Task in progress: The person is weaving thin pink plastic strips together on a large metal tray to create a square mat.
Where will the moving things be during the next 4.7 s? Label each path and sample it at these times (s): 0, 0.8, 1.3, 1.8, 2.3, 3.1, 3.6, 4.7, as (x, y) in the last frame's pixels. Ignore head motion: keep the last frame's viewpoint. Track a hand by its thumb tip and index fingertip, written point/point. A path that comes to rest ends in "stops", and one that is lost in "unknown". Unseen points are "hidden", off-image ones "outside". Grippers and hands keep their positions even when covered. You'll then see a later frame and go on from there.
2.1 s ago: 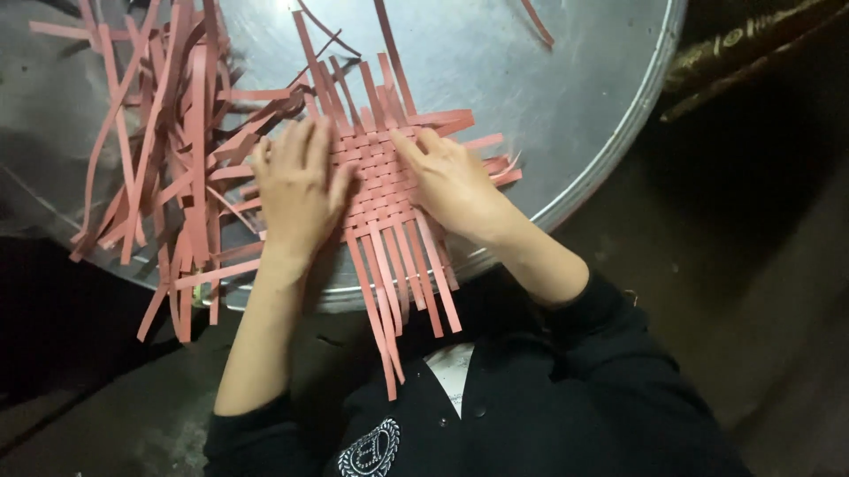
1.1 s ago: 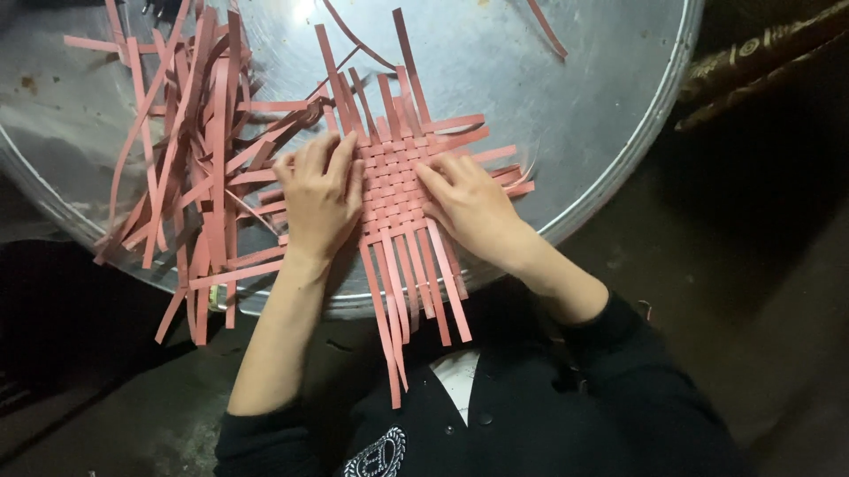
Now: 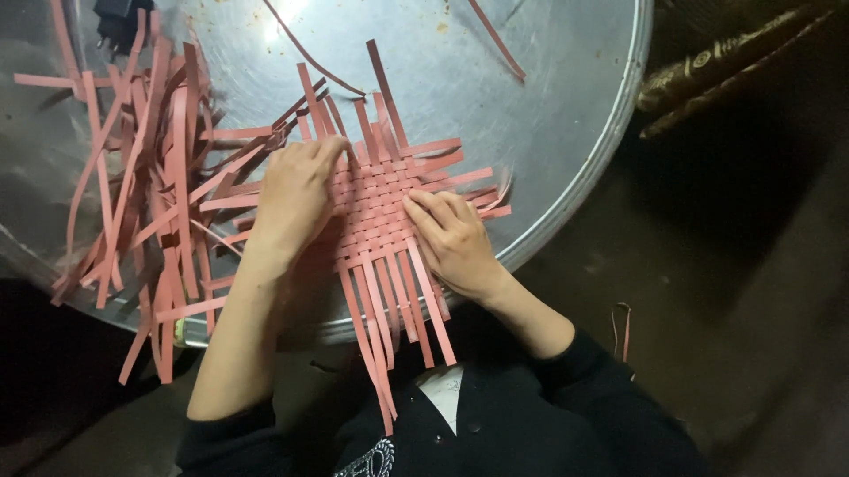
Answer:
left hand: (319, 173)/(344, 154) (355, 167)/(364, 151) (321, 177)/(342, 140) (240, 131)/(242, 117) (291, 157)/(303, 148) (309, 186)/(343, 160) (313, 187)/(340, 161) (185, 129)/(191, 128)
right hand: (414, 225)/(401, 200) (410, 226)/(397, 200) (414, 230)/(403, 210) (468, 235)/(458, 230) (454, 233)/(445, 228) (433, 226)/(427, 223) (443, 230)/(436, 224) (484, 261)/(464, 245)

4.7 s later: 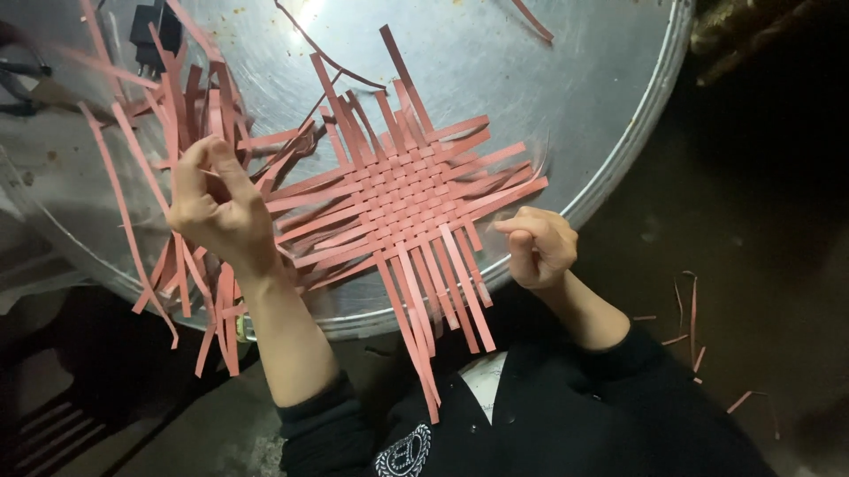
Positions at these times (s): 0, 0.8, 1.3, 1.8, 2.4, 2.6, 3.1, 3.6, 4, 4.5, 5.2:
single pink plastic strip: hidden hidden hidden hidden (283, 181) (291, 170) (293, 163) (260, 170) (274, 130) (357, 245) (362, 235)
left hand: (213, 137)/(218, 136) (213, 171)/(205, 178) (256, 183)/(275, 168) (184, 343)/(167, 338) (332, 310)/(312, 276) (338, 306)/(316, 275) (352, 308)/(324, 286) (356, 307)/(327, 291) (366, 299)/(334, 283) (377, 267)/(370, 253) (372, 268)/(374, 240)
right hand: (514, 238)/(492, 223) (440, 251)/(429, 224) (447, 239)/(441, 232) (321, 182)/(274, 184) (363, 187)/(332, 179) (363, 182)/(340, 177) (370, 180)/(338, 173) (342, 167)/(318, 176) (348, 152)/(329, 153) (405, 253)/(371, 203) (404, 255)/(356, 187)

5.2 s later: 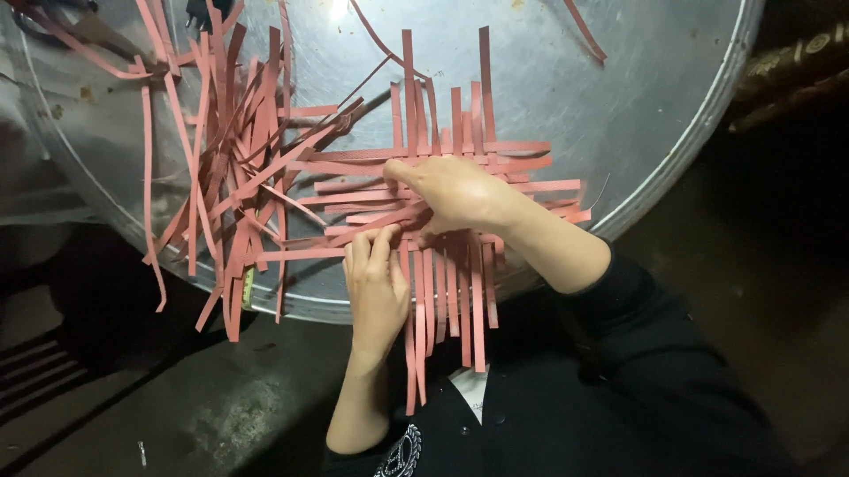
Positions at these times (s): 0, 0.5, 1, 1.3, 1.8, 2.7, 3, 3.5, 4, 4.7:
single pink plastic strip: (387, 221) (388, 215) (396, 216) (398, 214) (388, 210) (346, 219) (375, 251) (417, 189) (399, 189) (416, 185)
left hand: (393, 255)/(399, 228) (388, 257)/(398, 228) (372, 279)/(351, 242) (374, 279)/(357, 239) (372, 276)/(351, 238) (385, 249)/(325, 259) (388, 249)/(347, 271) (410, 252)/(348, 253) (435, 263)/(396, 260) (432, 264)/(401, 252)
right hand: (426, 248)/(390, 173) (425, 246)/(391, 163) (436, 240)/(403, 162) (433, 238)/(402, 164) (418, 214)/(406, 182) (387, 202)/(377, 202) (386, 186)/(379, 188) (420, 183)/(415, 196) (439, 243)/(418, 195) (436, 240)/(412, 227)

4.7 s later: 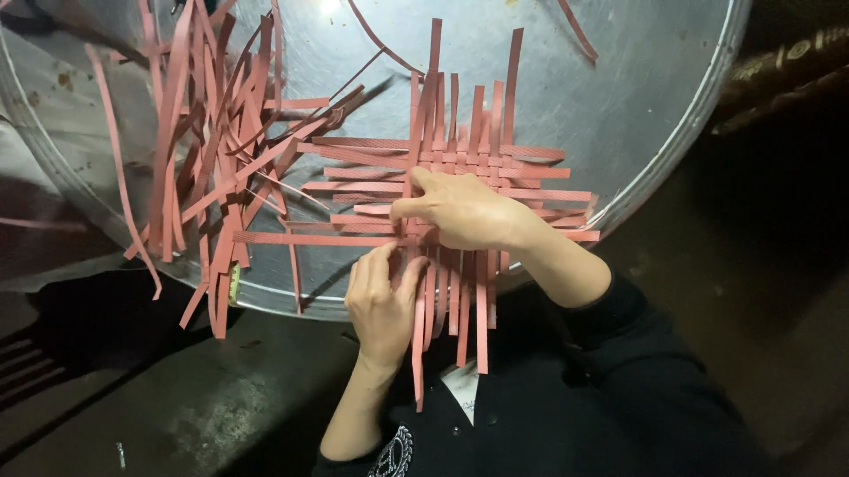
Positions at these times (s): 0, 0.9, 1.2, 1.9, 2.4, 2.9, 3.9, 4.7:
single pink plastic strip: (411, 179) (401, 184) (398, 188) (394, 219) (394, 265) (393, 261) (405, 183) (414, 170)
left hand: (427, 259)/(396, 246) (418, 253)/(398, 222) (418, 251)/(398, 224) (419, 236)/(406, 225) (405, 252)/(401, 256) (401, 248)/(402, 248) (406, 228)/(407, 218) (419, 228)/(397, 194)
right hand: (430, 236)/(406, 222) (423, 253)/(416, 187) (427, 249)/(414, 188) (411, 213)/(406, 223) (404, 221)/(374, 220) (407, 222)/(383, 216) (391, 193)/(418, 176) (397, 185)/(425, 139)

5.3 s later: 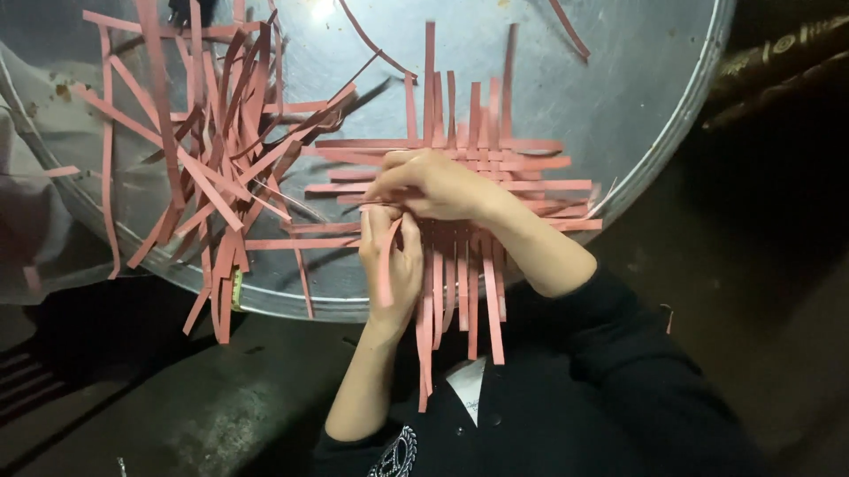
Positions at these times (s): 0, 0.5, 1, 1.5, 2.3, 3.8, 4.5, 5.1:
single pink plastic strip: (395, 225) (404, 232) (395, 214) (407, 190) (410, 185) (390, 195) (398, 210) (392, 196)
left hand: (405, 214)/(403, 222) (409, 228)/(405, 222) (401, 218)/(401, 207) (406, 201)/(405, 207) (416, 213)/(408, 196) (397, 196)/(400, 187) (402, 203)/(402, 203) (402, 202)/(403, 193)
right hand: (397, 194)/(363, 200) (392, 203)/(372, 203) (409, 202)/(405, 205) (447, 214)/(439, 223) (403, 188)/(418, 162) (400, 172)/(387, 183) (393, 191)/(392, 177) (412, 182)/(400, 187)

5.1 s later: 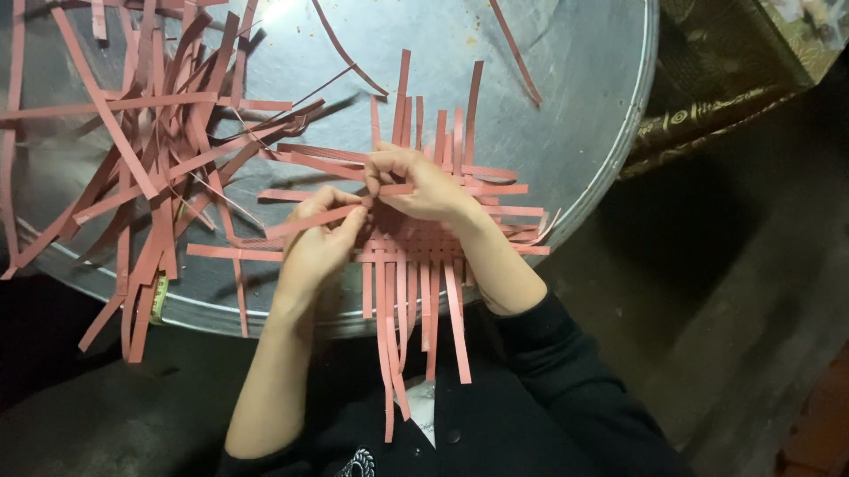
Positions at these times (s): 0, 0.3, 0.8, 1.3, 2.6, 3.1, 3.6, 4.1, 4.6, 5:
single pink plastic strip: (359, 207) (370, 199) (370, 198) (376, 203) (373, 190) (374, 196) (377, 191) (385, 204) (388, 208) (395, 212)
left hand: (369, 214)/(371, 205) (361, 200)/(367, 197) (370, 192)/(370, 189) (372, 208)/(372, 198) (373, 205)/(364, 156) (371, 207)/(364, 167) (375, 220)/(380, 183) (378, 217)/(383, 205) (380, 217)/(383, 205) (385, 206)/(390, 196)
right hand: (382, 195)/(372, 198) (377, 207)/(380, 208) (380, 181)/(378, 157) (370, 172)/(385, 156) (391, 178)/(369, 176) (387, 163)/(366, 167) (373, 175)/(355, 164) (373, 177)/(348, 171) (369, 169)/(345, 169) (296, 159)/(294, 166)

